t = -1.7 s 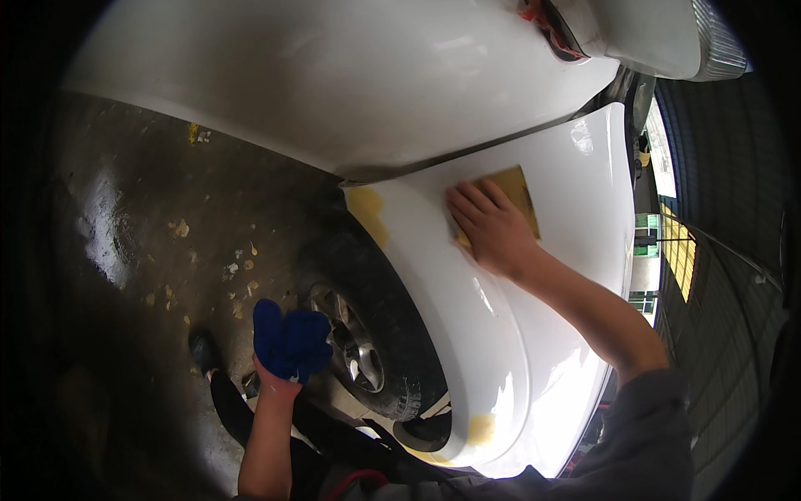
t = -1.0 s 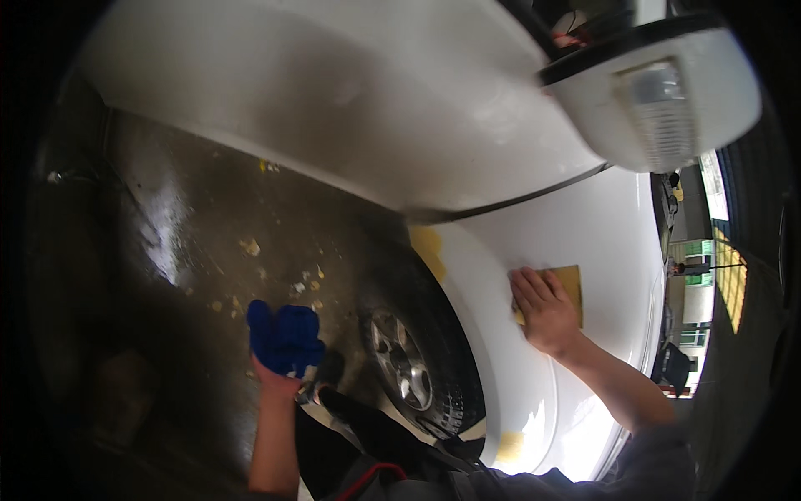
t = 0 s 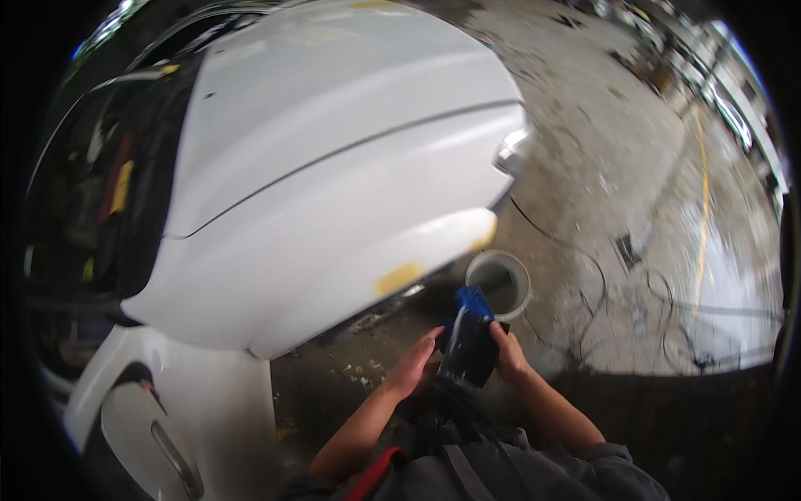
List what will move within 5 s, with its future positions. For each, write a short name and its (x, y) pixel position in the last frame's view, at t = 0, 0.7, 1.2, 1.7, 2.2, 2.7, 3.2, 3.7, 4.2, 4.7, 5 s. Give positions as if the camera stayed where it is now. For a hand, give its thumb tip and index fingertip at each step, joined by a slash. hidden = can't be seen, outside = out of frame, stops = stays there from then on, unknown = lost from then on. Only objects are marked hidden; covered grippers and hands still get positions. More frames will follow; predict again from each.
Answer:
yellow and black sandpaper sheet: (471, 354) (497, 317) (488, 299) (479, 282) (469, 314) (410, 375) (342, 414) (341, 389) (315, 387) (278, 382) (267, 357)
blue cloth: (472, 304) (495, 288) hidden hidden hidden (422, 353) (350, 400) stops
white plastic bucket: (498, 284) (498, 284) (502, 278) (492, 285) (470, 301) (416, 347) (358, 382) (343, 382) (337, 386) stops
white car door: (194, 413) (209, 490) (214, 438) (224, 412) stops
left hand: (430, 340)/(439, 327) outside (275, 473)/(272, 472) (336, 387)/(331, 381) (348, 383)/(344, 377) (365, 375)/(367, 373) (331, 385)/(337, 386) (309, 374)/(311, 373) (303, 409)/(299, 406) (342, 405)/(339, 404) (349, 396)/(345, 394)
right hand: (494, 322)/(475, 332) (502, 295)/(507, 298) (496, 273)/(494, 269) (472, 268)/(486, 266) (458, 302)/(473, 303) (401, 365)/(412, 368) (336, 418)/(348, 416) (343, 392)/(346, 388) (352, 392)/(349, 389) (283, 381)/(272, 385) (278, 358)/(263, 360)

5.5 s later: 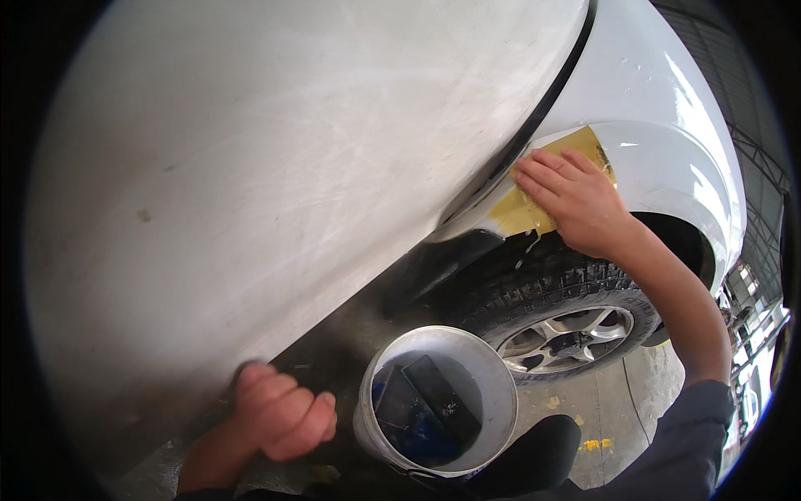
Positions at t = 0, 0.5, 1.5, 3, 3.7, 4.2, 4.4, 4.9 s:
yellow and black sandpaper sheet: (566, 173) (568, 176) (563, 177) (538, 195) (523, 219) (568, 164) (524, 217) (497, 233)
white car door: (263, 169) (298, 147) (402, 146) stops
left hand: (327, 397)/(324, 393) (269, 314)/(273, 311) (463, 377)/(452, 371) (436, 390)/(433, 379) (439, 390)/(434, 380) stops
right hand: (556, 201)/(526, 174) (561, 202)/(530, 177) (567, 202)/(531, 176) (527, 232)/(501, 210) (524, 244)/(496, 226) (564, 201)/(526, 178) (525, 241)/(495, 218) (501, 252)/(476, 230)

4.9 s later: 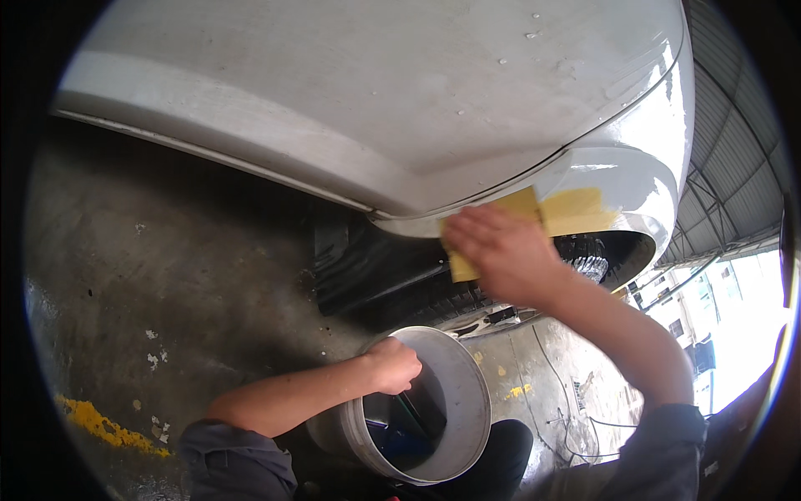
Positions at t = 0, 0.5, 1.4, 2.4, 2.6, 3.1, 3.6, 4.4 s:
yellow and black sandpaper sheet: (493, 230) (502, 226) (448, 248) (458, 256) (472, 248) (524, 236) (466, 255) (455, 252)
right hand: (494, 253)/(466, 224) (473, 256)/(450, 218) (429, 269)/(408, 230) (438, 272)/(420, 235) (452, 267)/(430, 232) (495, 253)/(480, 213) (440, 269)/(428, 236) (430, 271)/(414, 238)

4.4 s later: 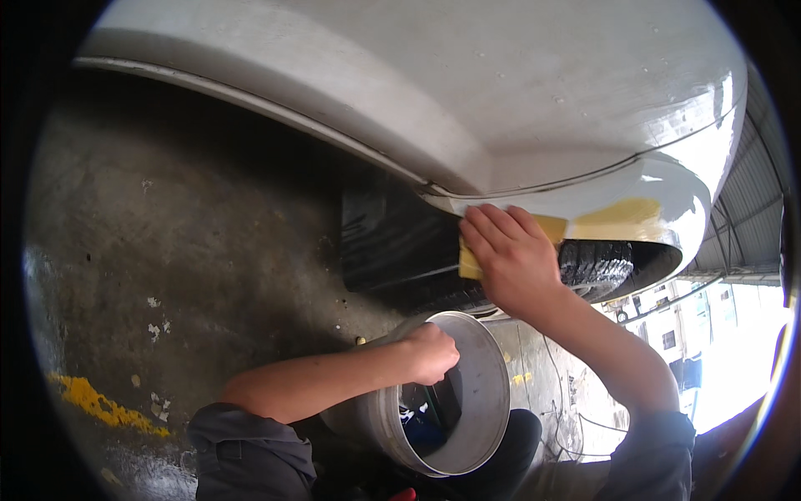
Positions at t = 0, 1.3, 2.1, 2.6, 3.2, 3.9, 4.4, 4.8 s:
yellow and black sandpaper sheet: (513, 244) (479, 369) (449, 356) (438, 434) (439, 453) (463, 361) (438, 329) (430, 327)
left hand: (438, 378)/(429, 368) (378, 340)/(381, 329) (454, 331)/(447, 318) (415, 424)/(422, 406) (416, 446)/(432, 431) (438, 368)/(440, 344) (433, 321)/(442, 321) (435, 340)/(436, 322)
right hand: (483, 260)/(472, 223) (471, 377)/(463, 354) (471, 338)/(454, 345) (335, 441)/(345, 447) (626, 205)/(622, 213) (467, 263)/(476, 220) (460, 327)/(456, 314) (464, 320)/(452, 312)

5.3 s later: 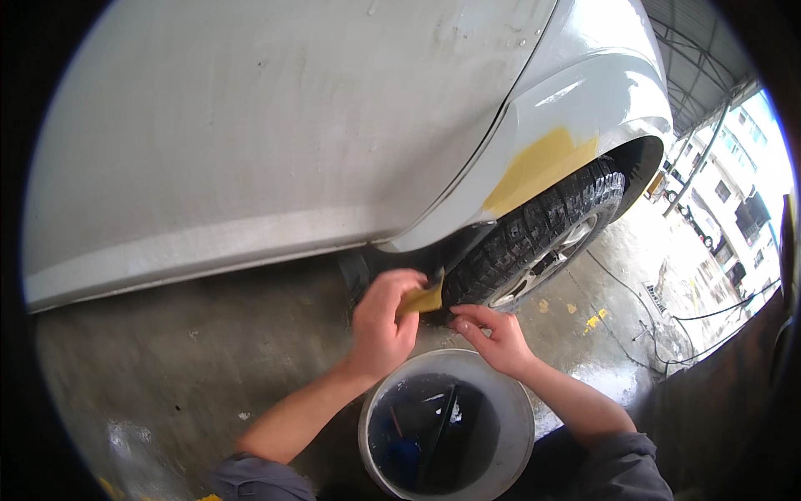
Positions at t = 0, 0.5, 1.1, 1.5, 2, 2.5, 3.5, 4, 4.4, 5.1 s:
yellow and black sandpaper sheet: (423, 297) (451, 232) (444, 225) (454, 204) (444, 213) (489, 149) (488, 127) (437, 211) (466, 174) (486, 141)
left hand: (417, 300)/(421, 285) (432, 240)/(448, 209) (440, 235)/(445, 207) (441, 214)/(449, 193) (435, 218)/(446, 194) (478, 155)/(486, 139) (484, 131)/(486, 122) (430, 214)/(437, 201) (468, 169)/(468, 161) (489, 127)/(488, 119)
right hand: (460, 328)/(454, 315) (463, 338)/(456, 331) (462, 339)/(455, 332) (460, 338)/(453, 333) (458, 337)/(451, 334) stops

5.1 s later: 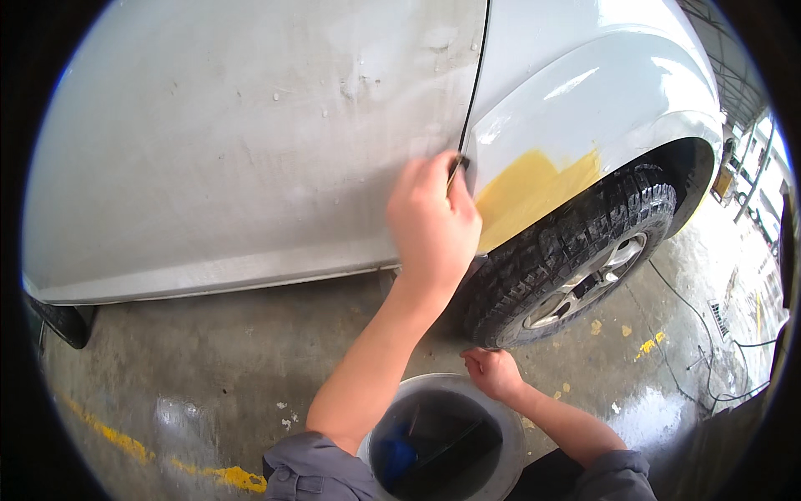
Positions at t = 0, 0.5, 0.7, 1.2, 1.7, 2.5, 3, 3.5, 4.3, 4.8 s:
yellow and black sandpaper sheet: (457, 172) (465, 152) (431, 237) (295, 275) (282, 283) (418, 261) (429, 221) (437, 212) (438, 197) (446, 195)
left hand: (458, 155)/(457, 146) (458, 158)/(460, 148) (426, 238)/(430, 229) (301, 266)/(304, 255) (286, 271)/(295, 261) (427, 253)/(425, 248) (433, 211)/(429, 206) (442, 196)/(437, 192) (444, 178)/(442, 174) (439, 194)/(442, 190)
right hand: (472, 361)/(465, 358) (474, 360)/(469, 354) (452, 379)/(449, 373) (406, 443)/(417, 449) (480, 195)/(483, 170) (464, 386)/(452, 369) stops

